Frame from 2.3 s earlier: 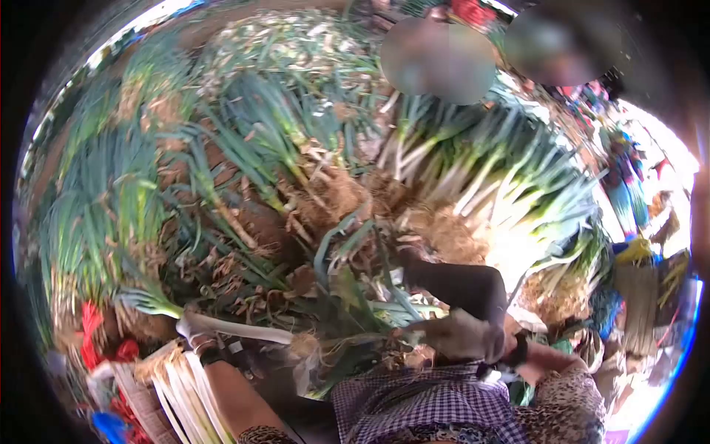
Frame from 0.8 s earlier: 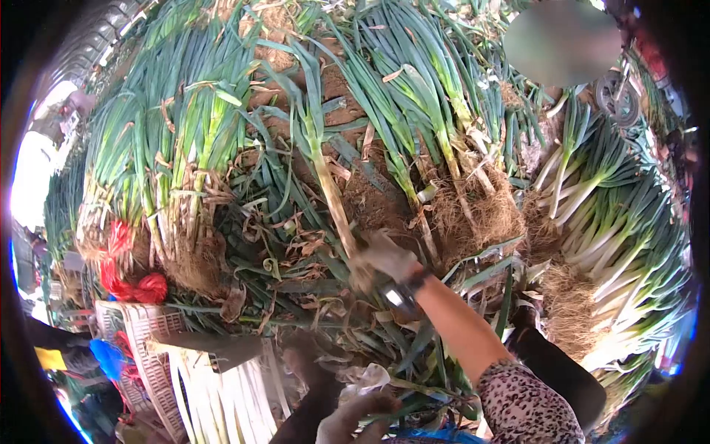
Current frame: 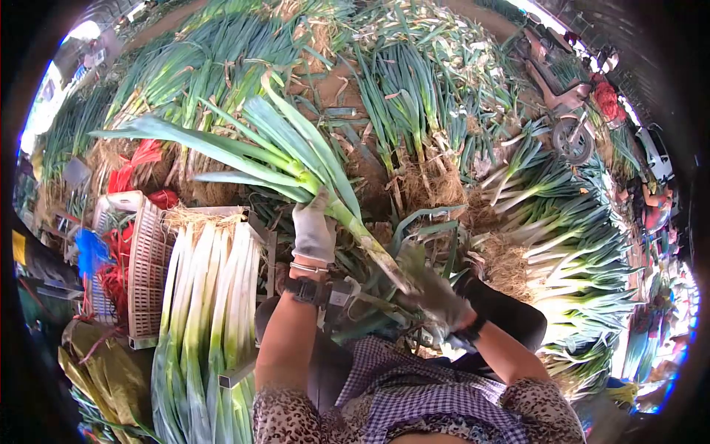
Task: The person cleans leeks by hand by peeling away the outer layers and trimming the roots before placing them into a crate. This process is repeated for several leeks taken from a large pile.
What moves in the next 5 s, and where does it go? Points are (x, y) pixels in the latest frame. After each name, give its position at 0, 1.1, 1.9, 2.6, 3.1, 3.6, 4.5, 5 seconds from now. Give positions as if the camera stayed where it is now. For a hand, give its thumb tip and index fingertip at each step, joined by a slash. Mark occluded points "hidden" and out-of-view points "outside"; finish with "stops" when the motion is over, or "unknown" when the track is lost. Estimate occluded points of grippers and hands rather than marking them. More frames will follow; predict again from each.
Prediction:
long thick leek: (327, 200) (301, 191) (263, 215) (303, 198) (276, 213) (288, 209) (286, 216) (300, 188)
left hand: (322, 187)/(324, 182) (295, 187)/(296, 170) (262, 197)/(255, 187) (318, 194)/(309, 186) (277, 178)/(271, 180) (292, 180)/(289, 184) (287, 188)/(286, 194) (286, 166)/(295, 174)
right hand: (404, 296)/(406, 268) (329, 237)/(335, 207) (401, 308)/(403, 302) (334, 231)/(338, 212) (344, 245)/(351, 241) (356, 288)/(356, 258) (421, 319)/(416, 301) (413, 267)/(406, 255)

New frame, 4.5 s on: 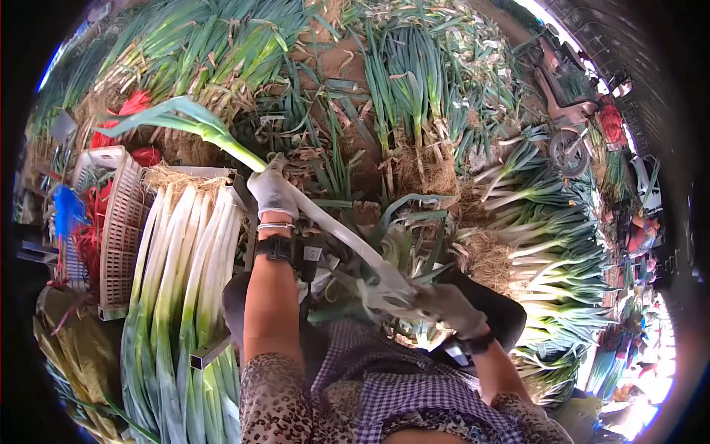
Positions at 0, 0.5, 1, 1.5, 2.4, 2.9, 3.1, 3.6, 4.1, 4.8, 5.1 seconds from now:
long thick leek: (277, 183) (294, 153) (255, 156) (277, 148) (386, 166) hidden (108, 384) (187, 314) hidden hidden hidden
left hand: (281, 153)/(279, 159) (286, 128)/(295, 138) (243, 137)/(251, 142) (273, 126)/(277, 134) (396, 187)/(375, 154) unknown
right hand: (410, 309)/(405, 289) (408, 254)/(402, 240) (470, 306)/(458, 287) (410, 193)/(409, 191) (519, 166)/(492, 156) (568, 195)/(518, 143) (383, 233)/(359, 228) (342, 240)/(338, 240) (346, 233)/(342, 233) (302, 260)/(298, 260) (325, 261)/(321, 259)

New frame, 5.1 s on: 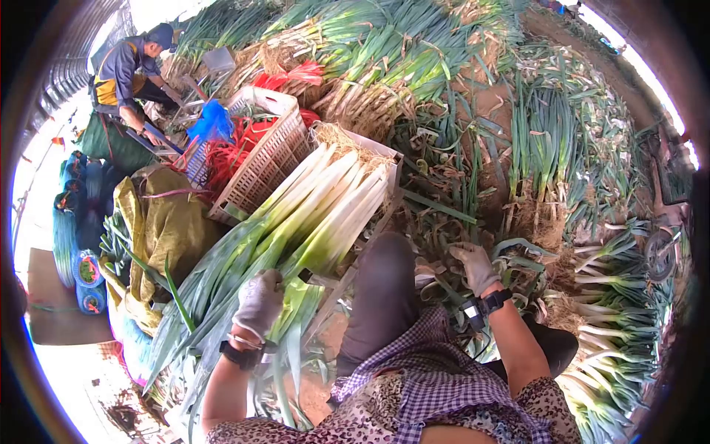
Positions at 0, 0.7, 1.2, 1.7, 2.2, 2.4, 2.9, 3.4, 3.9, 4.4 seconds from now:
leek with broad green leaves: hidden hidden (519, 185) (511, 178) (513, 209) (495, 197) (465, 163) (492, 170) (474, 171) (488, 172)
left hand: (277, 286)/(278, 282) (266, 234)/(275, 220) (499, 228)/(508, 217) (503, 230)/(505, 220) (498, 200)/(499, 204) (488, 181)/(491, 183) (465, 148)/(468, 146) (492, 158)/(490, 160) (484, 153)/(486, 157) (488, 152)/(493, 153)
right hand: (452, 247)/(448, 247) (450, 270)/(446, 262) (499, 227)/(501, 227) (505, 227)/(497, 228) (523, 296)/(515, 294) (509, 294)/(505, 288) (475, 287)/(477, 276) (486, 210)/(495, 201) (485, 224)/(492, 215) (493, 211)/(509, 192)

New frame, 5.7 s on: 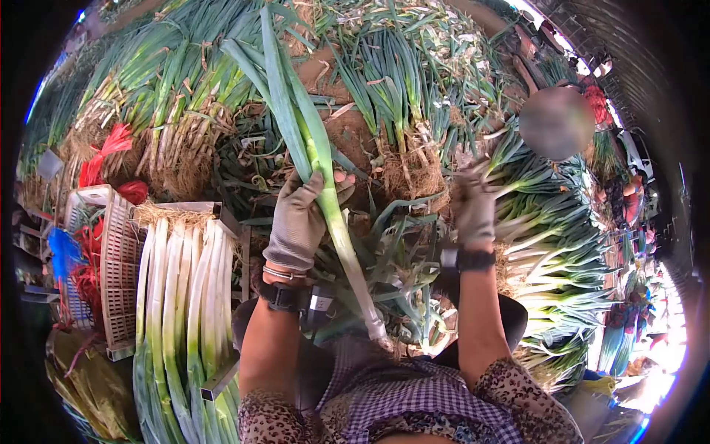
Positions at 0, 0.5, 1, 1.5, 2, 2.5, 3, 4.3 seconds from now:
leek with broad green leaves: (324, 189) (309, 195) (320, 185) (277, 189) (248, 201) (260, 197) (375, 214) (516, 282)
left hand: (317, 170)/(328, 162) (300, 167)/(312, 148) (320, 173)/(309, 154) (266, 166)/(264, 159) (230, 178)/(226, 174) (240, 179)/(238, 179) (359, 225)/(355, 208) (481, 350)/(492, 296)
right hand: (456, 175)/(452, 173) (384, 289)/(382, 284) (338, 215)/(347, 193) (407, 273)/(386, 271) (444, 312)/(439, 286) (481, 264)/(477, 249) (406, 231)/(387, 221) (589, 260)/(569, 240)

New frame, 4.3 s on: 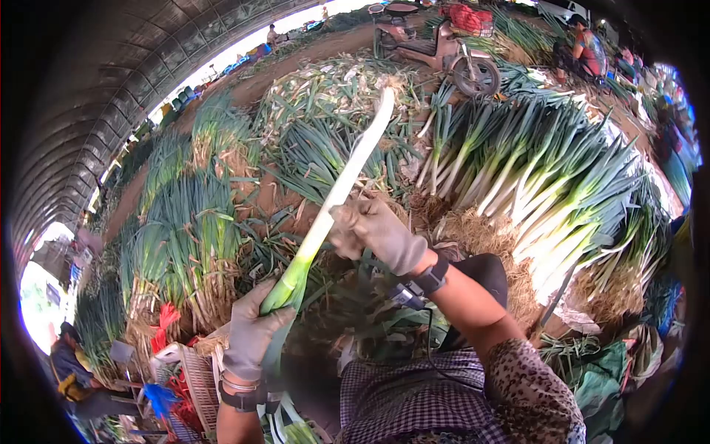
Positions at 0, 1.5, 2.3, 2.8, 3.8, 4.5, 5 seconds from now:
leek with broad green leaves: (300, 266) (229, 414) hidden hidden hidden hidden hidden
slender leek: hidden hidden (312, 203) (313, 204) (261, 232) (259, 277) (241, 294)
left hand: (291, 315)/(282, 283) (232, 430)/(222, 423) (248, 406)/(237, 401) (307, 288)/(307, 274) (295, 288)/(295, 283) (256, 275)/(261, 270) (236, 290)/(241, 285)
right hand: (350, 206)/(342, 206) (354, 268)/(358, 267) (340, 276)/(346, 274) (338, 247)/(349, 242) (331, 294)/(324, 289) (271, 286)/(273, 276) (335, 313)/(335, 299)

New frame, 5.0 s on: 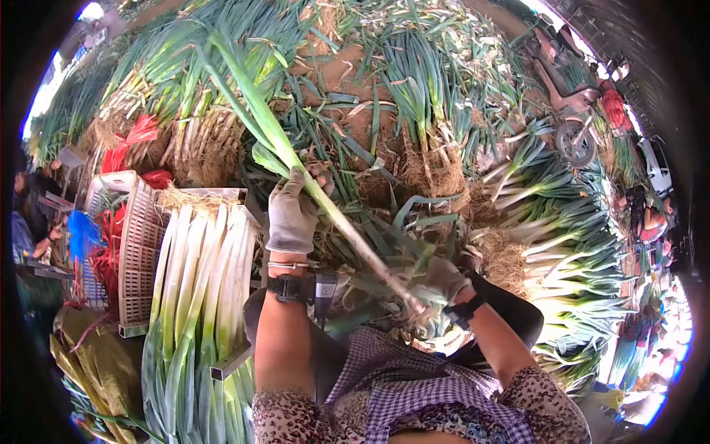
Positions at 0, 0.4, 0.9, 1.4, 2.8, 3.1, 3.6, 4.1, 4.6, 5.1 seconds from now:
slender leek: (305, 180) (333, 171) (342, 176) (290, 174) (299, 167) (294, 177) (311, 176) (318, 172) (313, 173) (337, 167)
left hand: (295, 167)/(307, 165) (326, 158)/(336, 149) (341, 171)/(347, 158) (281, 160)/(288, 145) (300, 155)/(292, 155) (287, 159)/(282, 161) (305, 160)/(306, 155) (323, 163)/(322, 158) (307, 160)/(309, 160) (328, 159)/(325, 152)
right hand: (395, 272)/(398, 253) (351, 219)/(360, 205) (371, 219)/(369, 217) (389, 274)/(392, 266) (354, 224)/(365, 203) (364, 223)/(372, 213) (405, 242)/(410, 222) (356, 205)/(364, 191) (434, 201)/(430, 201) (464, 206)/(467, 196)

